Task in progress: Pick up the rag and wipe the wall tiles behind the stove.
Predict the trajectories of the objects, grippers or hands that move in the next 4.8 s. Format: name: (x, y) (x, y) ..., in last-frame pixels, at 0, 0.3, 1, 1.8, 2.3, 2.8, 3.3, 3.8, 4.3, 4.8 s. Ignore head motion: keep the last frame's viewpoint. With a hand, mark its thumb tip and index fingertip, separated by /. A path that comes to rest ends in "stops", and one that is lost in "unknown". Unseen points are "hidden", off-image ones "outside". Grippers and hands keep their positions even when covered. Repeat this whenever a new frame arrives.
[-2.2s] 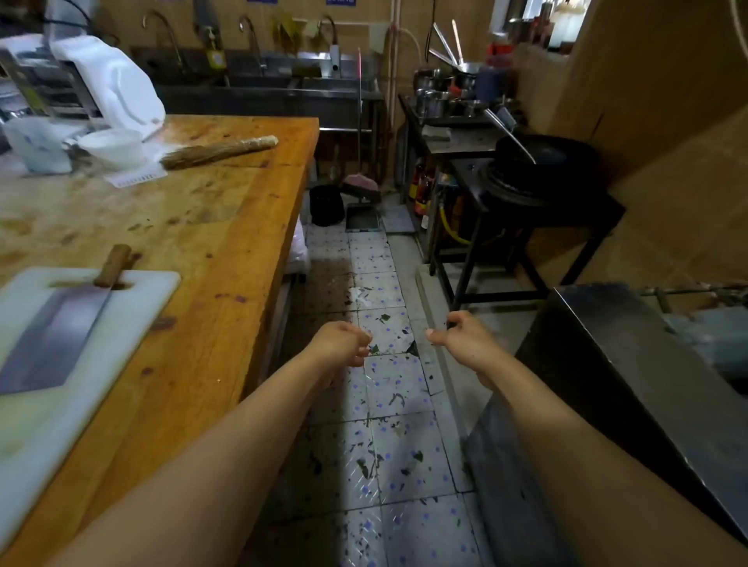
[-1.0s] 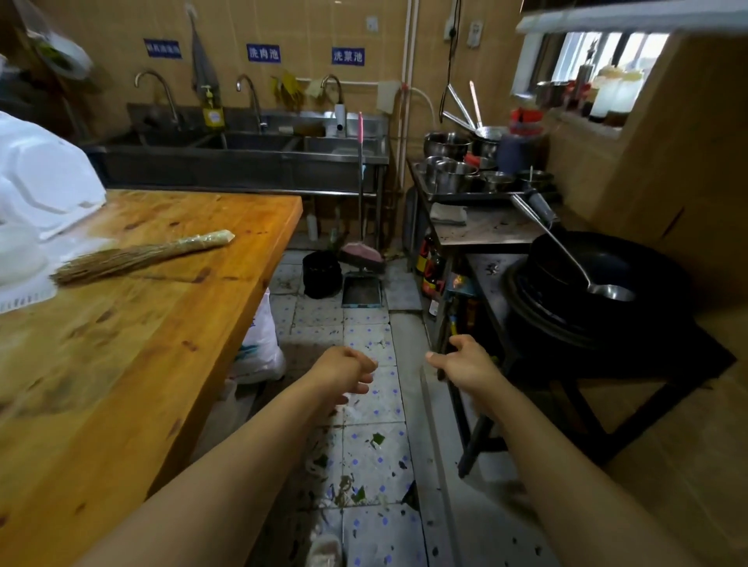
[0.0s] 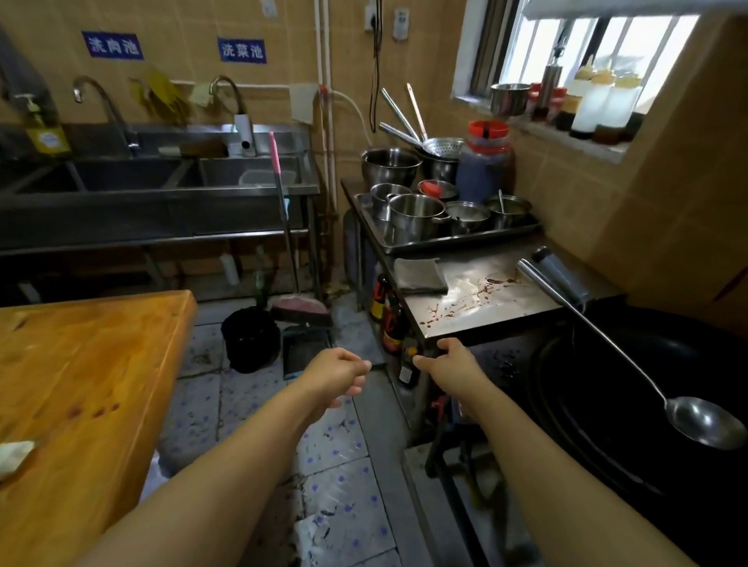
gray cloth rag: (420, 276) (420, 276) (416, 272) (421, 266) (478, 263) (602, 298) outside outside outside outside
left hand: (368, 358)/(366, 363) (397, 302)/(393, 307) (402, 269)/(397, 269) (400, 265)/(399, 260) (449, 251)/(463, 240) (588, 280)/(582, 276) outside outside outside outside
right hand: (413, 354)/(436, 343) (424, 305)/(440, 300) (426, 274)/(438, 267) (437, 258)/(444, 248) (494, 260)/(500, 247) (639, 285)/(650, 286) outside outside outside outside

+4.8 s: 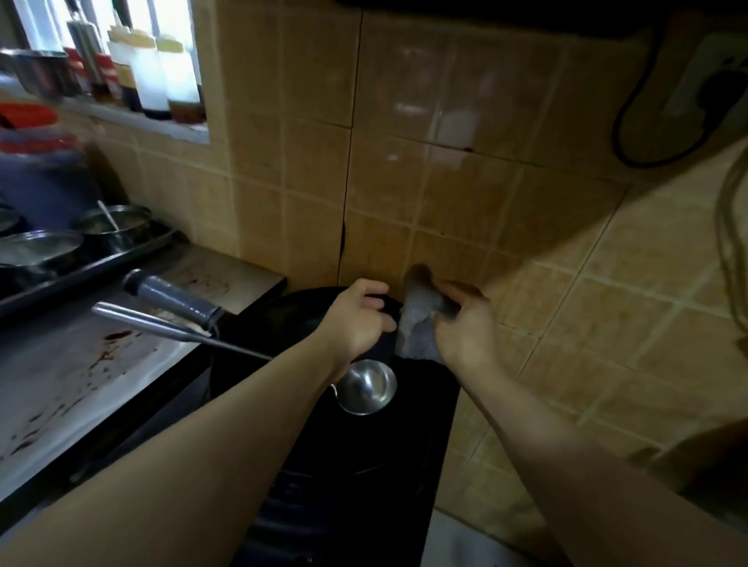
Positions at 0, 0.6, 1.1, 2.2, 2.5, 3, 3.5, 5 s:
gray cloth rag: (422, 316) (445, 264) (472, 202) (537, 164) (584, 175) (568, 98) (483, 76) (322, 141)
left hand: (393, 321)/(391, 287) (410, 271)/(406, 247) (417, 208)/(420, 167) (442, 192)/(451, 143) (458, 187)/(473, 134) (415, 153)/(429, 106) (370, 150)/(379, 99) (300, 180)/(296, 141)
right hand: (439, 308)/(433, 280) (459, 269)/(455, 238) (474, 209)/(486, 185) (517, 166)/(547, 150) (566, 200)/(598, 176) (542, 120)/(579, 93) (463, 118)/(487, 74) (340, 166)/(317, 143)

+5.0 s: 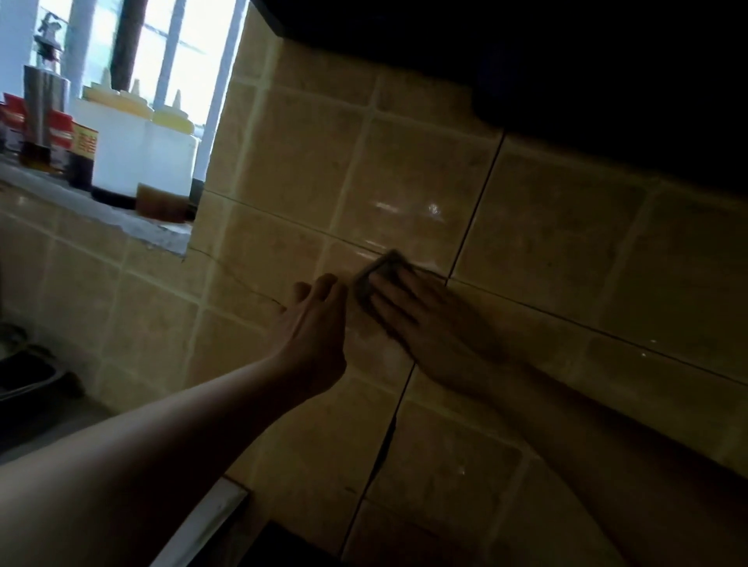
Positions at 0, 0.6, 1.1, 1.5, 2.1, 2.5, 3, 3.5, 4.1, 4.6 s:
gray cloth rag: (385, 284) (492, 266) (604, 304) (617, 362) outside outside outside (739, 532) (593, 537) (505, 547)
left hand: (341, 340)/(348, 277) (369, 383)/(377, 316) (444, 425)/(457, 350) (518, 469)/(533, 391) (638, 521)/(668, 432) outside outside outside/(653, 527) outside/(535, 502) (478, 550)/(469, 479)
right hand: (404, 324)/(378, 285) (476, 315)/(477, 265) (591, 352)/(590, 300) (640, 404)/(606, 361) outside outside outside outside/(729, 529) outside/(584, 539) outside/(501, 538)

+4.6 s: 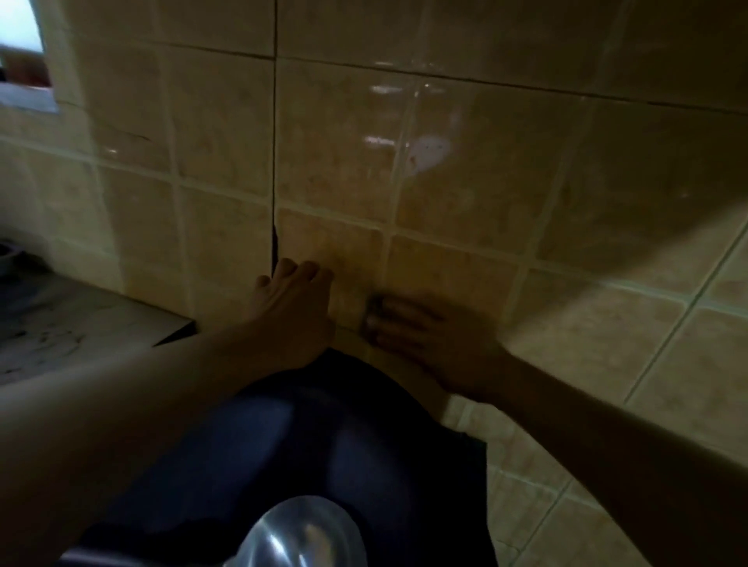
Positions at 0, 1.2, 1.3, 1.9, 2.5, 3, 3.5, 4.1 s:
gray cloth rag: (381, 319) (279, 204) (270, 231) (217, 258) (225, 267) (243, 307) (247, 311) (297, 316)
left hand: (335, 311)/(336, 264) (241, 282)/(241, 249) (230, 284)/(233, 255) (189, 285)/(197, 256) (198, 301)/(213, 275) (196, 324)/(209, 298) (199, 325)/(225, 303) (257, 320)/(263, 302)
right hand: (408, 333)/(379, 313) (307, 231)/(281, 216) (297, 259)/(273, 238) (245, 268)/(221, 258) (240, 275)/(227, 272) (247, 301)/(260, 323) (265, 323)/(238, 303) (319, 330)/(313, 330)

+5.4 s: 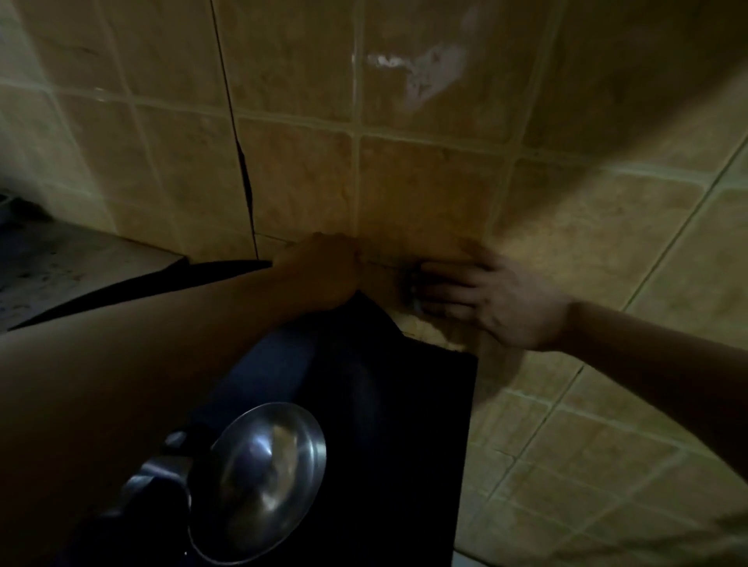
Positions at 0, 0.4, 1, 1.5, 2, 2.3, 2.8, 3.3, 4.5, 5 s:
gray cloth rag: (423, 289) (392, 300) (462, 338) (440, 303) (448, 252) (625, 88) outside outside outside outside
left hand: (360, 255)/(358, 265) (372, 259)/(368, 267) (405, 268)/(395, 284) (401, 261)/(395, 276) (401, 246)/(404, 229) (469, 203)/(473, 174) (583, 145)/(593, 70) outside outside outside
right hand: (460, 310)/(430, 299) (406, 321)/(378, 310) (489, 356)/(461, 337) (479, 331)/(447, 309) (482, 290)/(445, 255) (644, 158)/(609, 97) outside outside outside outside

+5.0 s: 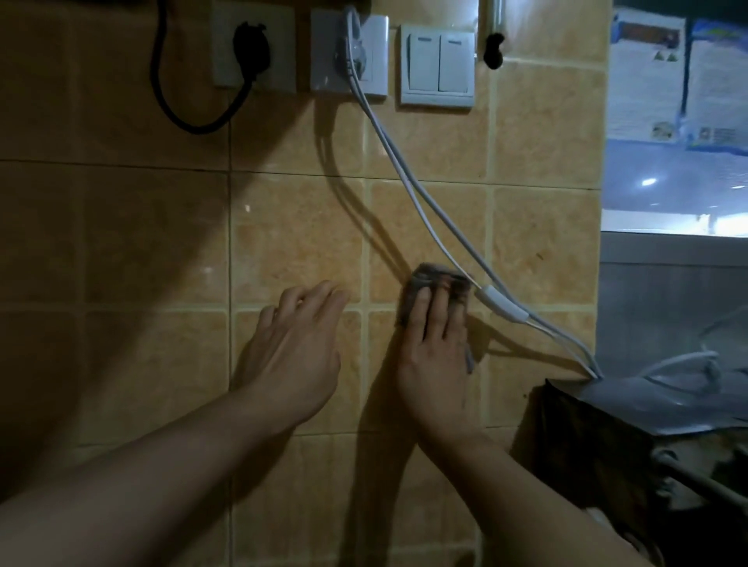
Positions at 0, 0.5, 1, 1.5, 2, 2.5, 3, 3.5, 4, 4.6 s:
gray cloth rag: (436, 297) (336, 306) (247, 327) (157, 341) (122, 441) (204, 443) (293, 430) (393, 416) (475, 439) (493, 424)
left hand: (344, 333)/(353, 272) (263, 344)/(264, 281) (158, 388)/(156, 317) (99, 417)/(100, 363) (61, 464)/(44, 416) (123, 479)/(124, 406) (219, 477)/(226, 403) (282, 478)/(304, 399) (358, 493)/(373, 418) (377, 510)/(397, 436)
right hand: (409, 333)/(429, 292) (336, 355)/(328, 301) (260, 375)/(237, 328) (177, 373)/(134, 325) (132, 484)/(73, 458) (248, 502)/(214, 460) (333, 483)/(290, 434) (396, 472)/(380, 421) (452, 480)/(463, 435) (472, 461)/(489, 411)

